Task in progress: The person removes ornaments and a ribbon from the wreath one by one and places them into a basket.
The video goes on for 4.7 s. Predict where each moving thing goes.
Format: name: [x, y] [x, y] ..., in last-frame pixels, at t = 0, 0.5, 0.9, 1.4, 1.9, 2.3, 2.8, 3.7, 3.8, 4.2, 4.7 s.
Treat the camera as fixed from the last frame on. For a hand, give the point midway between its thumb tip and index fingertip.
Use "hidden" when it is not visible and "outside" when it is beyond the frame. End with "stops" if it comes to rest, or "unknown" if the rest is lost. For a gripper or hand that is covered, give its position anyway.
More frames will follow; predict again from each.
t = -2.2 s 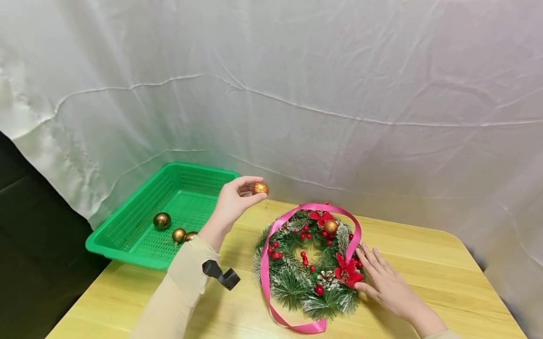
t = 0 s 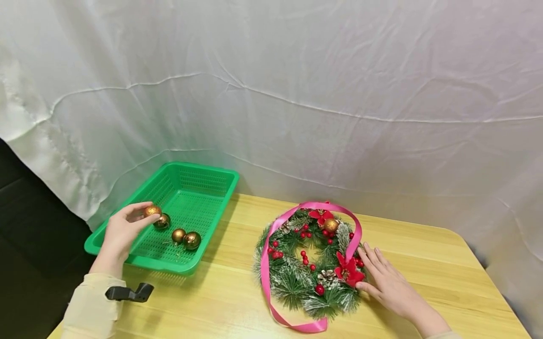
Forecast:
gold glitter ball ornament: [153, 212] [155, 220] [160, 223] [144, 252] stops
left hand: [158, 207] [161, 216] [166, 221] [164, 221] [170, 209] [192, 200] [240, 200] [297, 211] [304, 211] [326, 214] [336, 219]

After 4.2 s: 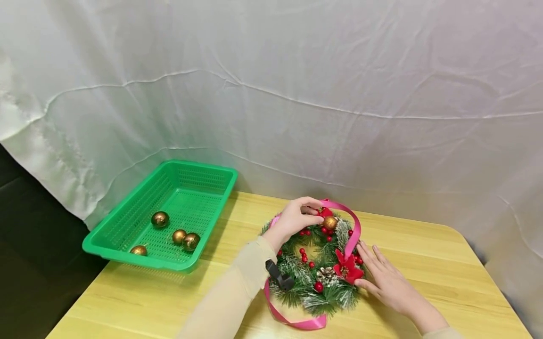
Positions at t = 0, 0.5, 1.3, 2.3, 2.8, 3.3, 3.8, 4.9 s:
gold glitter ball ornament: [330, 222] [330, 222] [330, 221] [324, 209] [301, 203] [280, 211] [253, 213] [183, 220]
left hand: [325, 212] [335, 217] [335, 222] [328, 208] [305, 202] [282, 210] [256, 211] [188, 217]

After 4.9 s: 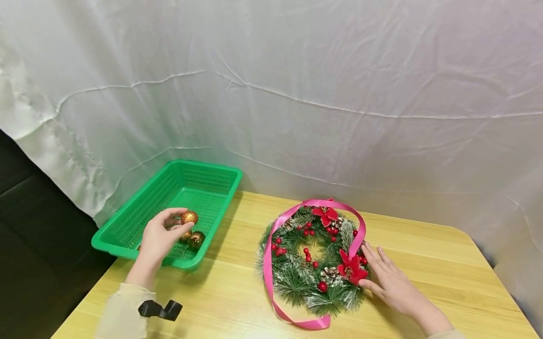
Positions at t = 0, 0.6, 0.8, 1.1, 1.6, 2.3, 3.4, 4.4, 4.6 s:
gold glitter ball ornament: [189, 218] [185, 231] [197, 243] stops
left hand: [193, 215] [189, 230] [187, 231] [190, 225] [240, 230] [274, 229] [275, 224] unknown

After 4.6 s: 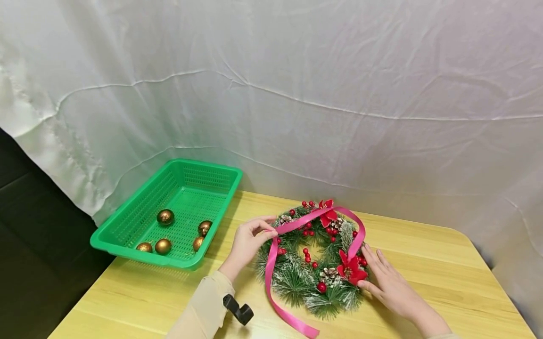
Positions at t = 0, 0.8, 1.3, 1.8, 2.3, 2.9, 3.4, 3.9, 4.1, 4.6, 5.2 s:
pink satin ribbon: [279, 230] [281, 243] [287, 244] [290, 248] [291, 235] [279, 210] [275, 210] [269, 214] [266, 216] [241, 207] [187, 188]
left hand: [278, 232] [284, 232] [293, 239] [295, 246] [293, 235] [280, 212] [273, 211] [269, 211] [267, 208] [241, 196] [183, 174]

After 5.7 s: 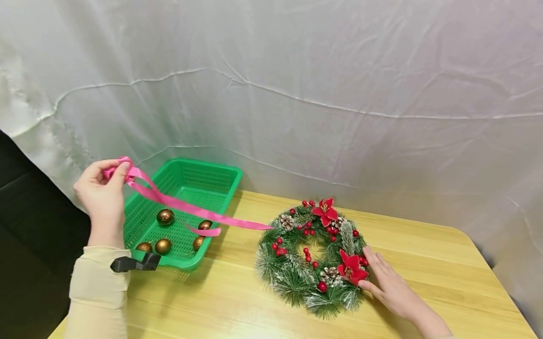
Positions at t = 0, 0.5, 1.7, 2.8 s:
pink satin ribbon: [137, 179] [104, 179] [186, 245] [189, 238]
left hand: [128, 161] [95, 160] [208, 226] [187, 240]

